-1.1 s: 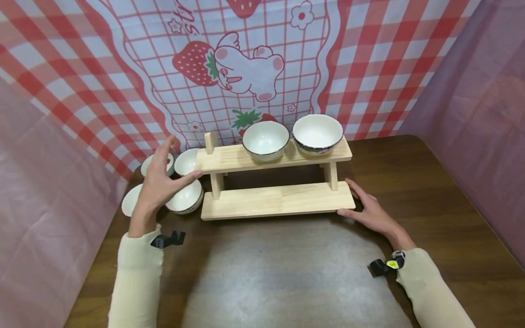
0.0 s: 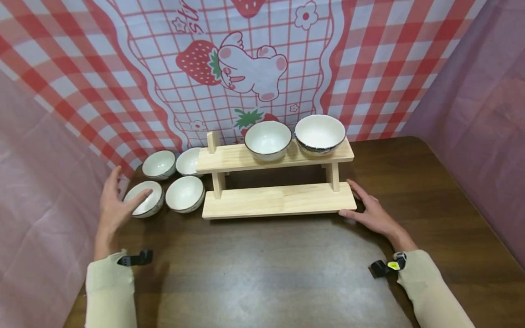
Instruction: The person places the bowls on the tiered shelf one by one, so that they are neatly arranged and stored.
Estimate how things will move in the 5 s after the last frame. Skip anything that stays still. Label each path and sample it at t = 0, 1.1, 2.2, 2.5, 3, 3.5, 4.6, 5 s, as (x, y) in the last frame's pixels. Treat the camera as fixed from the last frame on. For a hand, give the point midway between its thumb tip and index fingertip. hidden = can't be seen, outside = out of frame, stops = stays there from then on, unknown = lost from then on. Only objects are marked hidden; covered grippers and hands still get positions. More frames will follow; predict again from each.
left hand: (142, 178) (143, 187) (149, 195) stops

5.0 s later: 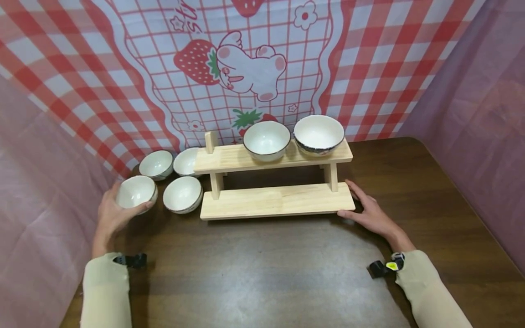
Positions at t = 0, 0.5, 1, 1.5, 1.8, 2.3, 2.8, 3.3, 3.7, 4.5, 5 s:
white ceramic bowl with dark rim: (137, 194) (141, 188) (143, 181) (151, 172) (156, 166) (168, 158) (184, 152) (200, 151) (208, 149) (218, 148) (219, 146)
left hand: (142, 192) (145, 185) (147, 179) (154, 170) (160, 164) (175, 155) (190, 150) (205, 148) (213, 147) (223, 146) (223, 145)

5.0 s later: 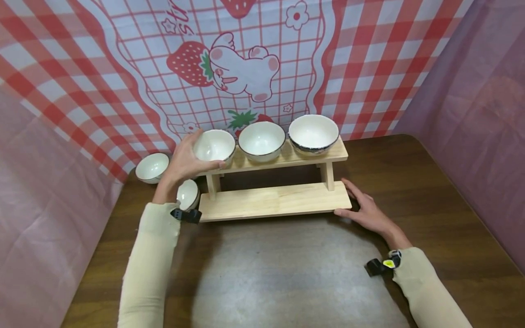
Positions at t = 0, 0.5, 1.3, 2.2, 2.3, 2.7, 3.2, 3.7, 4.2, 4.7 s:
left hand: (218, 146) (218, 145) (216, 142) (189, 148) (186, 150) (179, 159) (177, 173) (181, 185) (183, 190) (184, 193)

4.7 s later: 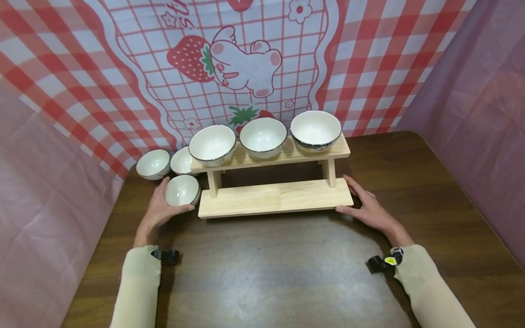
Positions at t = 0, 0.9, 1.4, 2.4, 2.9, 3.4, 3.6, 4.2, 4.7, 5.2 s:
white ceramic bowl with dark rim: (182, 192) (182, 192) (182, 192) (173, 193) (172, 195) (184, 198) (187, 198) (199, 198) (208, 197) (225, 199)
left hand: (185, 190) (184, 192) (184, 192) (176, 192) (177, 194) (189, 196) (191, 196) (203, 197) (213, 197) (228, 197)

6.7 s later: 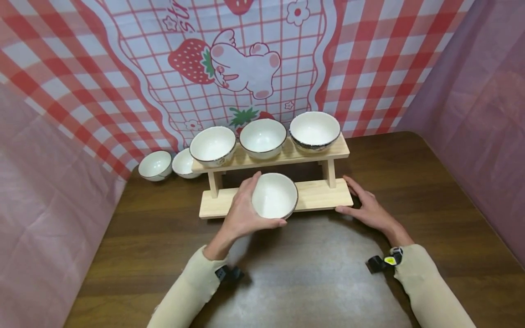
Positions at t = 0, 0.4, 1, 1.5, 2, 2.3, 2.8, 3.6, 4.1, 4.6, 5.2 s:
white ceramic bowl with dark rim: (275, 197) (286, 197) (305, 196) (316, 193) (320, 191) (324, 190) stops
left hand: (277, 195) (289, 196) (307, 194) (317, 191) (322, 189) (325, 187) (328, 185) (330, 184) (332, 185) (332, 185) (316, 186)

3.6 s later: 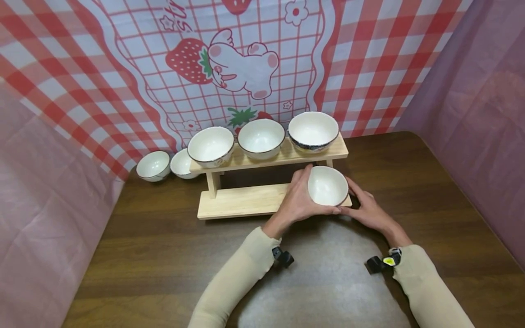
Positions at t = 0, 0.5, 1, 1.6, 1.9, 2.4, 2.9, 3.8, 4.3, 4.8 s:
left hand: (328, 185) (330, 186) (330, 185) (315, 186) (306, 189) (285, 193) (252, 194) (183, 190) (159, 186) (151, 182)

